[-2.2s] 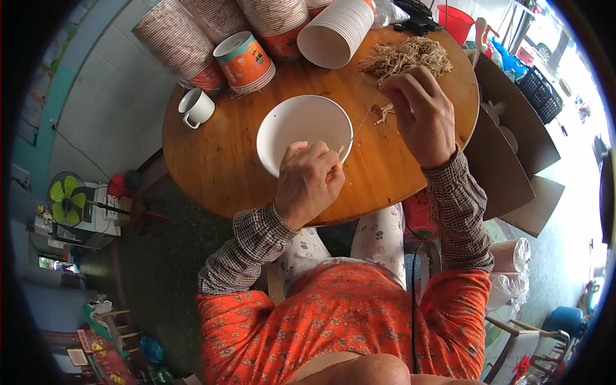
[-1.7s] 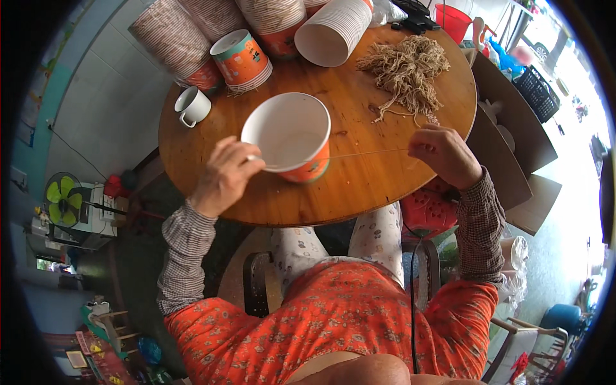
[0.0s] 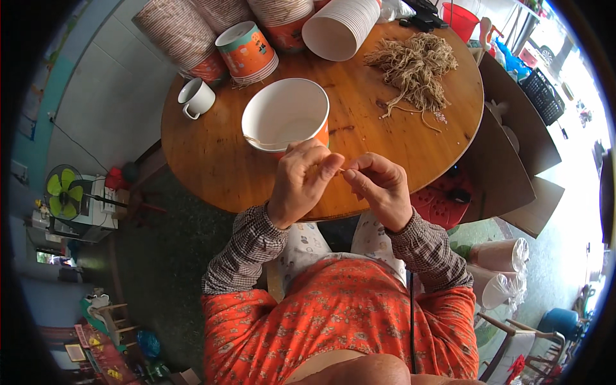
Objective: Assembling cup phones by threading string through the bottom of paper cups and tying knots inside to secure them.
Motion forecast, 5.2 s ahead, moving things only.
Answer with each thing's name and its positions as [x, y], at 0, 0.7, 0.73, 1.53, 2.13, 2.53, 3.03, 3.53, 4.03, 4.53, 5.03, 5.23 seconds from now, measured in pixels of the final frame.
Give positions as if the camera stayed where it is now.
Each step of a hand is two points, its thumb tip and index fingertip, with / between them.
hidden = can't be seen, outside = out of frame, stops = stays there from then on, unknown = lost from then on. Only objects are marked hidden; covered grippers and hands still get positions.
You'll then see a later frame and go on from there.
orange paper bucket cup: [286, 118] [286, 118] [286, 118] [287, 132] [300, 138] [300, 139] [300, 137] [298, 139] [318, 147] [295, 153] [307, 151] [309, 149]
piece of tan twine: [289, 148] [295, 144] [295, 144] [316, 100] [307, 103] [306, 104] [319, 108] [328, 113] [347, 149] [330, 125] [348, 150] [349, 151]
left hand: [340, 160]/[328, 164] [339, 166]/[336, 163] [340, 166]/[337, 163] [304, 171]/[304, 148] [301, 163]/[302, 138] [303, 166]/[302, 141] [317, 160]/[317, 144] [315, 147]/[315, 147] [328, 152]/[333, 158] [322, 157]/[326, 151] [345, 158]/[348, 157] [343, 155]/[347, 156]
right hand: [348, 174]/[348, 175] [353, 168]/[353, 166] [354, 167]/[353, 166] [376, 100]/[372, 100] [329, 150]/[327, 149] [324, 151]/[324, 149] [325, 154]/[327, 151] [343, 154]/[344, 146] [366, 135]/[364, 122] [349, 146]/[349, 131] [369, 140]/[367, 128] [361, 163]/[362, 145]

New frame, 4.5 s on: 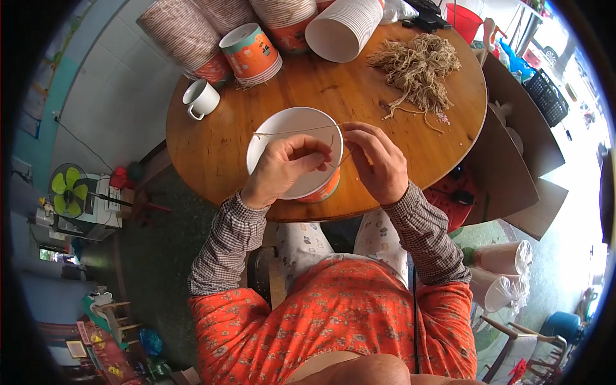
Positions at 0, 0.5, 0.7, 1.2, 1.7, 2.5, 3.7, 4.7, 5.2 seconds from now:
orange paper bucket cup: [295, 154] [307, 151] [309, 150] [309, 150] [311, 150] [297, 145] [282, 145] [268, 146] [280, 150]
piece of tan twine: [331, 126] [349, 151] [350, 152] [351, 153] [350, 151] [305, 163] [288, 157] [287, 154] [293, 153]
left hand: [323, 158]/[327, 152] [345, 158]/[349, 158] [344, 155]/[348, 156] [344, 158]/[348, 159] [336, 154]/[338, 146] [300, 158]/[303, 151] [287, 163]/[286, 158] [283, 160]/[294, 162] [288, 163]/[295, 160]
right hand: [350, 146]/[349, 132] [370, 141]/[367, 129] [361, 164]/[363, 146] [361, 157]/[364, 152] [376, 148]/[382, 143] [319, 172]/[314, 164] [299, 171]/[303, 164] [303, 167]/[301, 156] [307, 155]/[302, 147]

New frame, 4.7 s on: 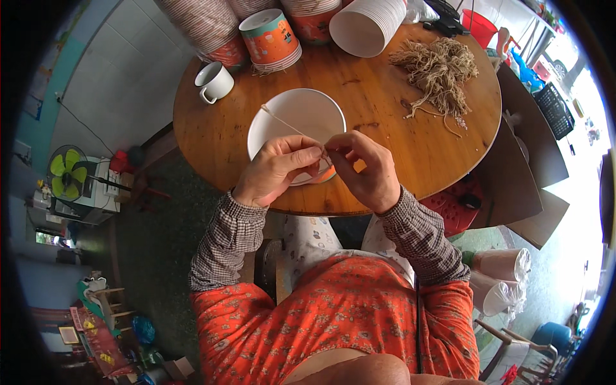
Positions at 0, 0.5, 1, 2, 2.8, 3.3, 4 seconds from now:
orange paper bucket cup: [297, 134] [311, 139] [317, 150] [334, 131] [338, 120] [285, 19] [269, 35]
piece of tan twine: [318, 144] [325, 144] [321, 156] [373, 123] [386, 120] [253, 18] hidden
left hand: [314, 150]/[323, 153] [318, 154]/[324, 151] [309, 160]/[310, 159] [301, 157]/[297, 157] [311, 155]/[317, 147] [249, 42]/[249, 41] [251, 70]/[245, 73]
right hand: [333, 159]/[332, 148] [340, 146]/[337, 138] [336, 138]/[335, 128] [396, 107]/[399, 97] [383, 182]/[375, 167] [387, 176]/[385, 169] [391, 175]/[389, 167]

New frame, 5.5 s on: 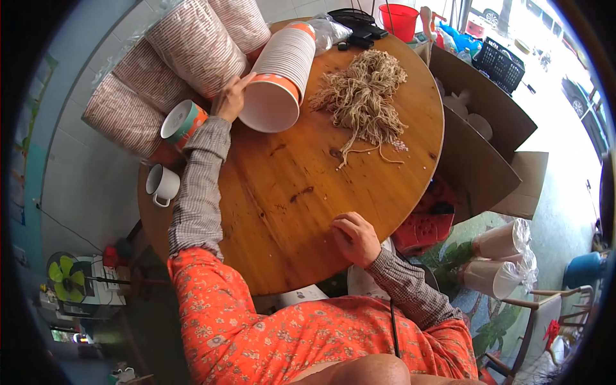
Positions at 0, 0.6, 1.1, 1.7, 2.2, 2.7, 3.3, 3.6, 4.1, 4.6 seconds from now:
orange paper bucket cup: [269, 103] [242, 174] stops
piece of tan twine: hidden [387, 161] [374, 168] [338, 199] [308, 193] [304, 194] [302, 194] [305, 194] [302, 194] [299, 194]
left hand: [241, 87]/[252, 73] [209, 205]/[200, 185] [271, 224]/[276, 218] [295, 189]/[294, 195] [264, 189]/[287, 201] [271, 188]/[288, 200] [278, 192]/[286, 197] [274, 189]/[285, 198] [266, 188]/[289, 201] [282, 191]/[279, 193]
right hand: [337, 231]/[335, 226] [357, 161]/[356, 152] [340, 174]/[342, 169] [311, 191]/[312, 191] [286, 185]/[288, 183] stops

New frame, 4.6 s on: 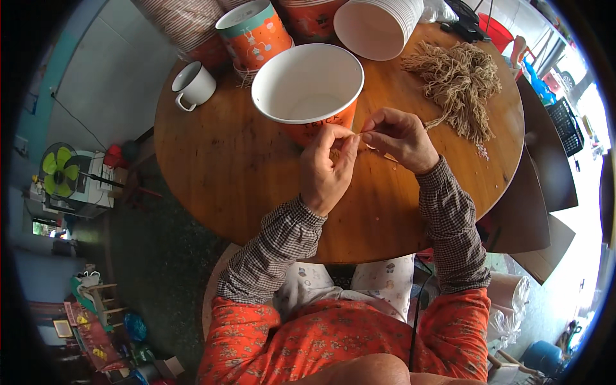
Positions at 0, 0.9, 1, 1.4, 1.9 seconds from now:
orange paper bucket cup: [308, 91] [313, 81] [302, 77] [290, 73] [297, 72]
piece of tan twine: [375, 150] [382, 132] [377, 77] [343, 87] [343, 86]
left hand: [355, 137]/[349, 139] [335, 101]/[327, 93] [315, 99]/[312, 92] [308, 97]/[297, 91] [315, 100]/[306, 97]
right hand: [366, 137]/[364, 132] [393, 79]/[391, 79] [380, 67]/[377, 66] [343, 86]/[342, 86] [342, 88]/[343, 87]

